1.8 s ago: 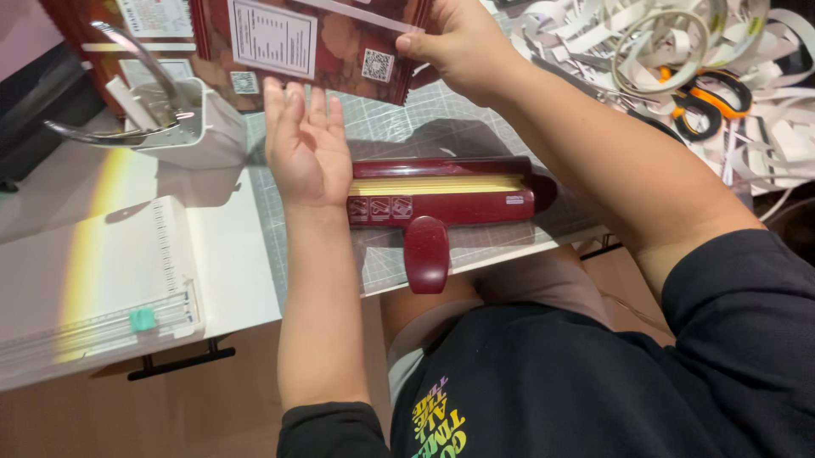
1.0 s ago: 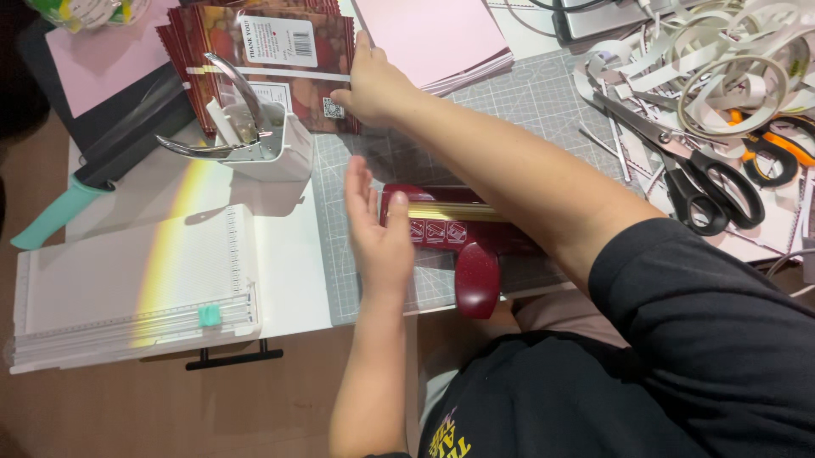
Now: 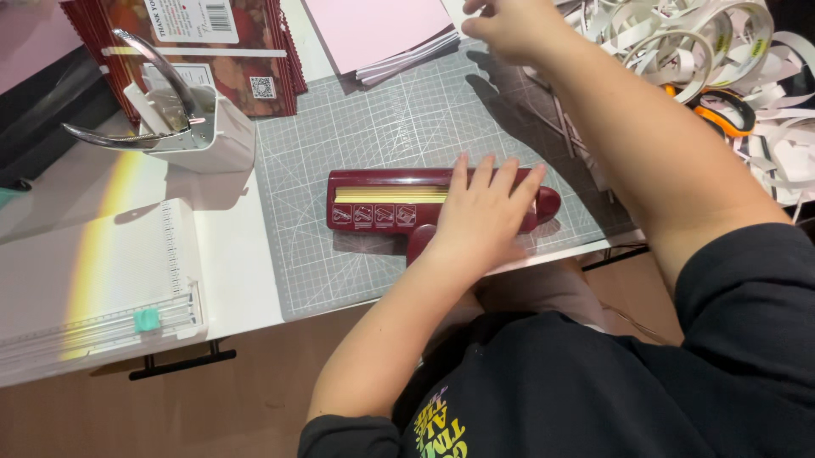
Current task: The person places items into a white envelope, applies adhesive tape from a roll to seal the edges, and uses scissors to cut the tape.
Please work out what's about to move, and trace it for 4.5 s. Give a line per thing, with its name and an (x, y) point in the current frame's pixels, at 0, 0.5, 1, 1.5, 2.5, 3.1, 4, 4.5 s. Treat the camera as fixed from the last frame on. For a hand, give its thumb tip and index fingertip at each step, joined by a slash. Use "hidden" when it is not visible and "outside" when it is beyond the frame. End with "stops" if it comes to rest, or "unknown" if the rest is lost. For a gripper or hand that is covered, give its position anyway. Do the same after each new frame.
maroon paper crimper: (430, 207) (337, 210) (263, 212) (275, 204) stops
pink paper sheets: (379, 28) (369, 15) outside outside outside outside (440, 22) (440, 22)
folded printed wrapper with white inside: hidden hidden hidden hidden (432, 20) (438, 41) (474, 162) (468, 168)
left hand: (525, 254)/(538, 165) (438, 206)/(428, 122) (348, 158)/(295, 99) (417, 72)/(388, 32) (389, 57)/(396, 2) (448, 84)/(442, 88) (476, 212)/(474, 182) (469, 216)/(464, 192)
right hand: (465, 22)/(470, 12) (432, 32)/(442, 17) (429, 21)/(447, 18) (442, 20)/(456, 28) outside outside (657, 18)/(677, 41) unknown

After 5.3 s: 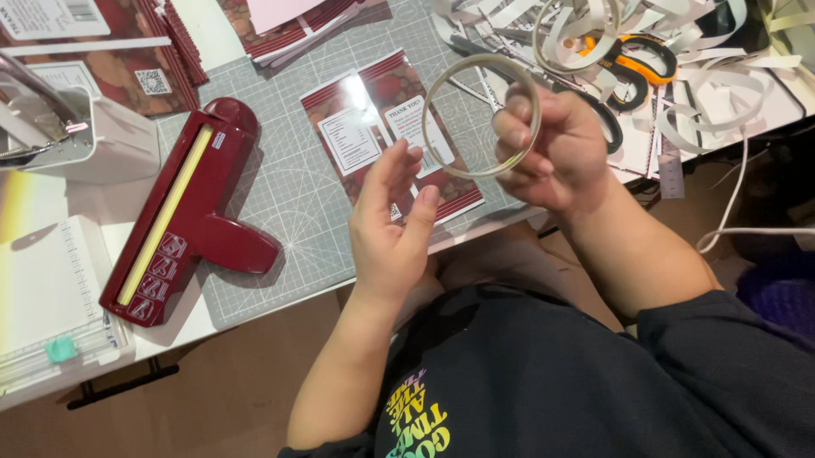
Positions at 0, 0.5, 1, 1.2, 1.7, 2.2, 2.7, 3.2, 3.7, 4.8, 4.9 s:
folded printed wrapper with white inside: (386, 142) (386, 142) (386, 142) (386, 142) (387, 149) (383, 146) (379, 144) (381, 144) (382, 147) (378, 168) (379, 165)
roll of white double-sided tape: (480, 116) (450, 135) (518, 67) (521, 62) (565, 62) (532, 68) stops
left hand: (430, 189)/(401, 145) (414, 187)/(400, 172) (413, 203)/(411, 209) (407, 206)/(404, 210) (417, 213)/(380, 179) (419, 231)/(386, 192) (374, 181)/(357, 144) (352, 139)/(316, 107) (421, 282)/(388, 243) (324, 296)/(319, 321) (324, 294)/(318, 316)
right hand: (534, 109)/(537, 121) (508, 151)/(484, 166) (493, 125)/(493, 100) (511, 111)/(508, 104) (570, 52)/(563, 60) (496, 97)/(516, 77) (407, 221)/(397, 181) (407, 220)/(398, 182) (406, 218)/(398, 183) (495, 166)/(488, 155) (494, 167)/(489, 157)

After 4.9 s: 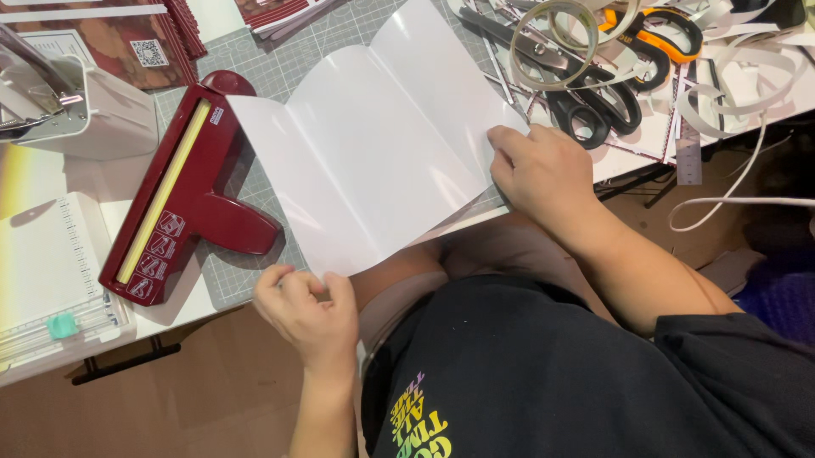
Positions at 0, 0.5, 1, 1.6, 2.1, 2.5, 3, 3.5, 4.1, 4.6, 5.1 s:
folded printed wrapper with white inside: (379, 142) (361, 152) (392, 120) (342, 148) (342, 148) (348, 150) (344, 147) (337, 142) (310, 151) (309, 150) (323, 139)
roll of white double-sided tape: (554, 45) (553, 47) (585, 21) (462, 84) (468, 102) (513, 87) (491, 100) (452, 136) (428, 137) (427, 139) (435, 140)
left hand: (324, 276)/(317, 298) (433, 245)/(403, 191) (479, 192)/(482, 139) (411, 162)/(427, 160) (383, 205)/(391, 194) (371, 250)/(376, 205) (358, 260)/(371, 215) (369, 248)/(370, 201) (361, 260)/(361, 215) (365, 260)/(366, 216) (364, 244)/(372, 211)
right hand: (501, 149)/(496, 138) (573, 83)/(562, 71) outside/(659, 1) (461, 127)/(465, 109) (435, 146)/(447, 135) (454, 133)/(483, 120) (446, 144)/(469, 137) (418, 188)/(435, 182) (399, 188)/(411, 180) stops

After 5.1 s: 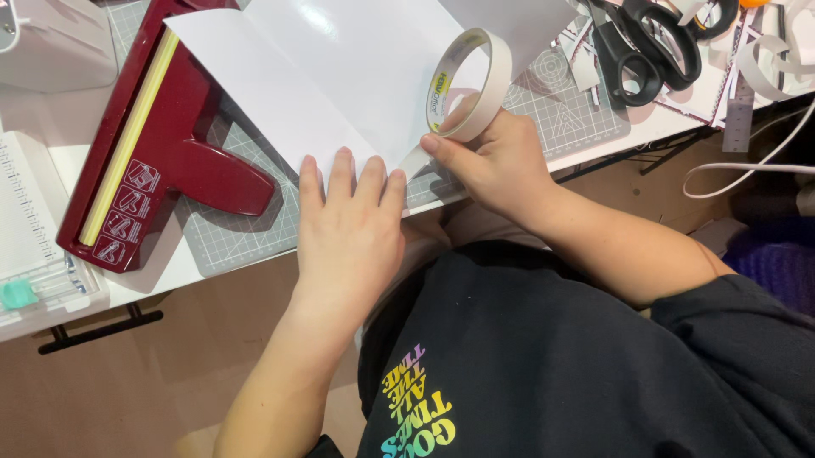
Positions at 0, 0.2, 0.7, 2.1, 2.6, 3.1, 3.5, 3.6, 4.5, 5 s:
folded printed wrapper with white inside: (363, 70) (361, 64) (373, 47) (429, 23) (412, 20) (398, 23) (410, 24) (415, 18) (405, 15) (419, 26)
roll of white double-sided tape: (469, 87) (493, 61) (514, 41) (519, 64) (471, 33) (472, 28) (528, 46) (531, 38) (446, 86) (443, 82)
left hand: (383, 208)/(394, 170) (395, 197)/(392, 172) (389, 192)/(392, 174) (495, 192)/(490, 113) (477, 159)/(465, 96) (481, 163)/(463, 119) (478, 159)/(472, 110) (479, 157)/(472, 106) (442, 206)/(409, 162) (450, 133)/(438, 94)
right hand: (428, 141)/(440, 141) (446, 117)/(452, 105) (474, 88)/(480, 69) (468, 111)/(468, 84) (486, 89)/(487, 61) (462, 85)/(470, 86) (475, 94)/(506, 98) (473, 86)/(508, 93) unknown

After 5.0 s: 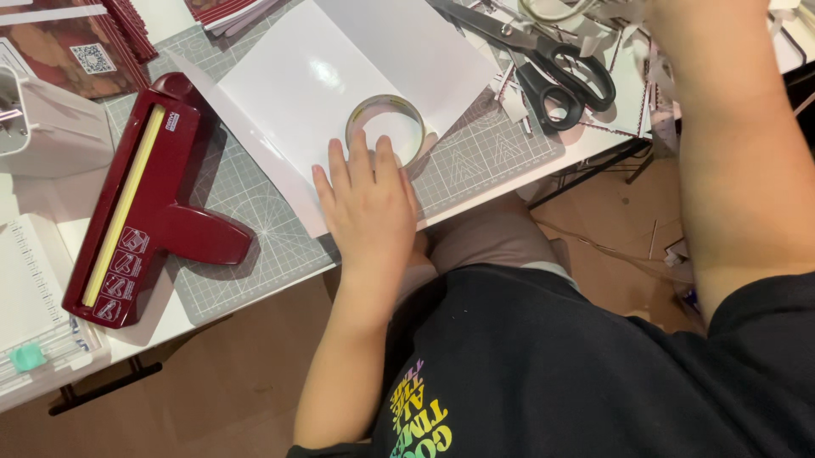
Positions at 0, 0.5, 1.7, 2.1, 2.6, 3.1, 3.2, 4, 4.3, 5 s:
folded printed wrapper with white inside: (331, 102) (321, 107) (326, 98) (344, 101) (349, 99) (342, 88) (344, 87) (359, 141) (332, 145) (311, 127)
roll of white double-sided tape: (385, 132) (383, 130) (380, 137) (382, 133) (386, 132) (406, 127) (427, 108) outside (535, 82) (429, 130)
orange and black scissors: hidden (615, 20) (511, 207) (553, 203) (574, 61) (546, 53) stops
left hand: (398, 174)/(380, 143) (393, 181)/(394, 166) (398, 174)/(393, 170) (390, 173)/(420, 136) (407, 183)/(436, 140) (400, 173)/(416, 137) (418, 159)/(432, 122) (362, 244)/(405, 243) (291, 273)/(282, 278) (357, 227)/(335, 193)

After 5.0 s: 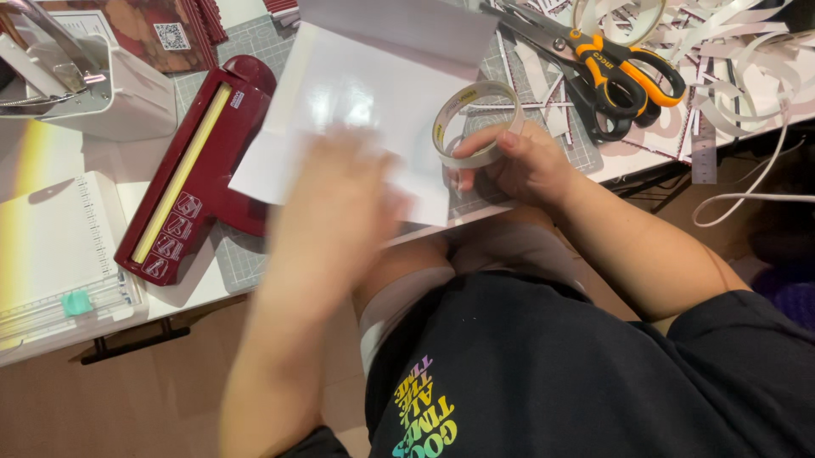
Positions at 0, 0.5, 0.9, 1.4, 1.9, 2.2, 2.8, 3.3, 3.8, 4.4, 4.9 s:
folded printed wrapper with white inside: (369, 108) (393, 118) (395, 114) (396, 118) (396, 114) (400, 115) (401, 115) (408, 108) (406, 104) (407, 110) (378, 119)
roll of white double-sided tape: (478, 123) (474, 124) (466, 132) (513, 89) (512, 107) (513, 109) (509, 116) (515, 106) (493, 99) (491, 90) (418, 128)
left hand: (399, 208)/(381, 174) (425, 269)/(420, 217) (420, 178)/(421, 173) (441, 199)/(439, 167) (426, 203)/(446, 173) (418, 201)/(437, 177) (416, 202)/(442, 167) (419, 211)/(450, 186) (426, 213)/(451, 183) (475, 236)/(448, 189) (487, 214)/(408, 163)
right hand: (500, 139)/(460, 157) (503, 143)/(454, 150) (467, 179)/(437, 165) (475, 147)/(476, 129) (477, 163)/(477, 151) (477, 162)/(476, 151) (479, 168)/(476, 154) (476, 150)/(474, 133) (497, 132)/(497, 113) (488, 137)/(493, 120) (453, 173)/(445, 148)

